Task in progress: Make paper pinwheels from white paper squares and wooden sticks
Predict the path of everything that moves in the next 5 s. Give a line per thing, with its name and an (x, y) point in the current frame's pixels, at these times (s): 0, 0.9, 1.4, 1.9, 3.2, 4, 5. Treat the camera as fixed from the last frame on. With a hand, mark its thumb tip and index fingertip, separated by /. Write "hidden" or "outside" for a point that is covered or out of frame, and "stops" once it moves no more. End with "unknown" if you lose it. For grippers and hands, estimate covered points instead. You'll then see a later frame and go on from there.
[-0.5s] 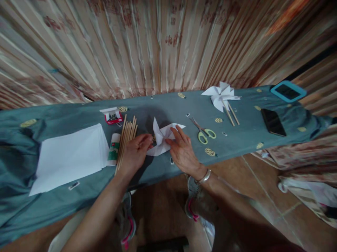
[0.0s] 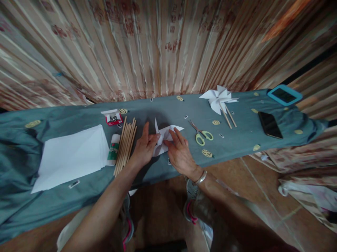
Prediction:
white paper pinwheel without a stick: (162, 138) (164, 138) (161, 135) (153, 134) (139, 140) (135, 143) (141, 146)
left hand: (160, 134)/(154, 124) (162, 132)/(155, 125) (157, 129)/(157, 123) (160, 143)/(152, 131) (143, 145)/(136, 137) (134, 146)/(130, 138) (139, 148)/(136, 139)
right hand: (171, 149)/(164, 143) (171, 149)/(164, 141) (171, 148)/(163, 137) (165, 147)/(156, 136) (153, 153)/(142, 142) (147, 140)/(153, 127) (139, 150)/(148, 138)

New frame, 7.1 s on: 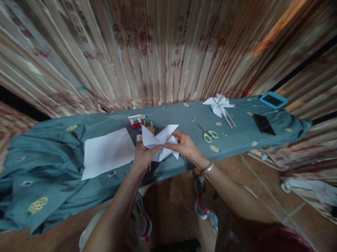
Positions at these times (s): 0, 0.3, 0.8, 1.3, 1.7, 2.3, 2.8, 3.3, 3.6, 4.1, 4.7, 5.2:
white paper pinwheel without a stick: (162, 143) (160, 143) (122, 129) (86, 132) (85, 133) (89, 131) (89, 131) (91, 131) (91, 131) (110, 129) (160, 126) (176, 125)
left hand: (165, 145)/(158, 143) (163, 144)/(157, 142) (124, 134)/(118, 132) (90, 136)/(81, 135) (89, 136)/(80, 135) (93, 134)/(85, 135) (93, 134)/(86, 134) (94, 134)/(86, 135) (94, 134)/(86, 133) (112, 132)/(107, 131) (161, 129)/(157, 128) (177, 127)/(173, 125)
right hand: (163, 147)/(166, 137) (161, 146)/(164, 136) (168, 128)/(168, 126) (140, 126)/(136, 126) (136, 124)/(135, 126) (137, 118)/(136, 119) (138, 117)/(137, 118) (139, 123)/(136, 125) (137, 123)/(134, 124) (149, 129)/(152, 131) (186, 128)/(186, 127) (190, 133)/(186, 131)

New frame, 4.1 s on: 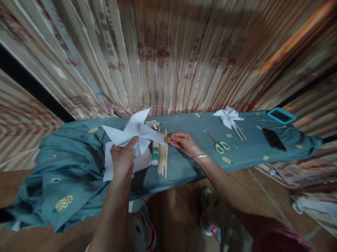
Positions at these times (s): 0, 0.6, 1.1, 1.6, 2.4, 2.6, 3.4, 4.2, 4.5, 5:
white paper pinwheel without a stick: (137, 134) (178, 134) (192, 134) (191, 136) (197, 138) (197, 138) stops
left hand: (140, 137)/(134, 135) (180, 137)/(174, 136) (194, 136)/(190, 134) (192, 138)/(188, 133) (198, 138)/(193, 134) (198, 139)/(192, 134) (200, 141)/(194, 136) (201, 142)/(195, 137) (199, 141)/(193, 136) (199, 142)/(194, 139)
right hand: (168, 136)/(170, 138) (205, 137)/(203, 136) (209, 142)/(205, 141) (205, 143)/(202, 143) (203, 145)/(204, 144) (201, 145)/(202, 143) (201, 144)/(202, 143) (202, 144)/(203, 143) (201, 144)/(202, 143) (200, 144)/(200, 144)

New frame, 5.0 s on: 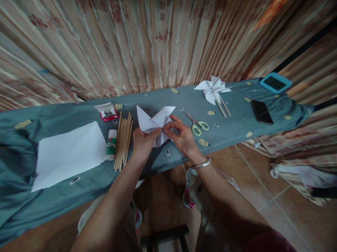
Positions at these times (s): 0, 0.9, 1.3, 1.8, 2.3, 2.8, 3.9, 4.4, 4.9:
right hand: (164, 130)/(164, 130) (163, 130)/(164, 131) (168, 128)/(170, 128) (165, 131)/(165, 131) (164, 131)/(165, 131) (164, 131)/(164, 131) (163, 131)/(170, 113) (161, 132)/(175, 110) (161, 132)/(172, 112)

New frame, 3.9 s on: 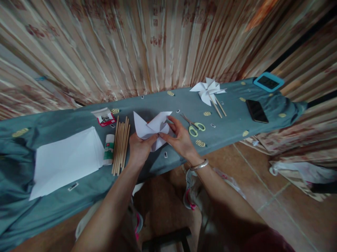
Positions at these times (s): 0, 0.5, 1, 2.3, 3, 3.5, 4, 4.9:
right hand: (159, 134)/(166, 117) (158, 135)/(171, 113) (157, 135)/(168, 115) (158, 134)/(168, 116) (159, 134)/(168, 116) (157, 134)/(166, 118) (157, 136)/(164, 121) (156, 136)/(162, 125)

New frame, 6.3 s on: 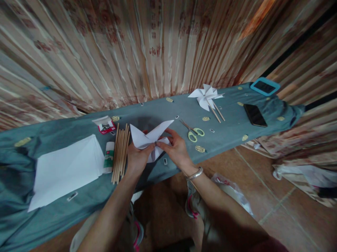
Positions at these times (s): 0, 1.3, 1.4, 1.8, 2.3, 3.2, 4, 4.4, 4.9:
right hand: (156, 143)/(162, 130) (156, 144)/(160, 137) (156, 144)/(160, 137) (156, 143)/(161, 133) (155, 143)/(161, 132) stops

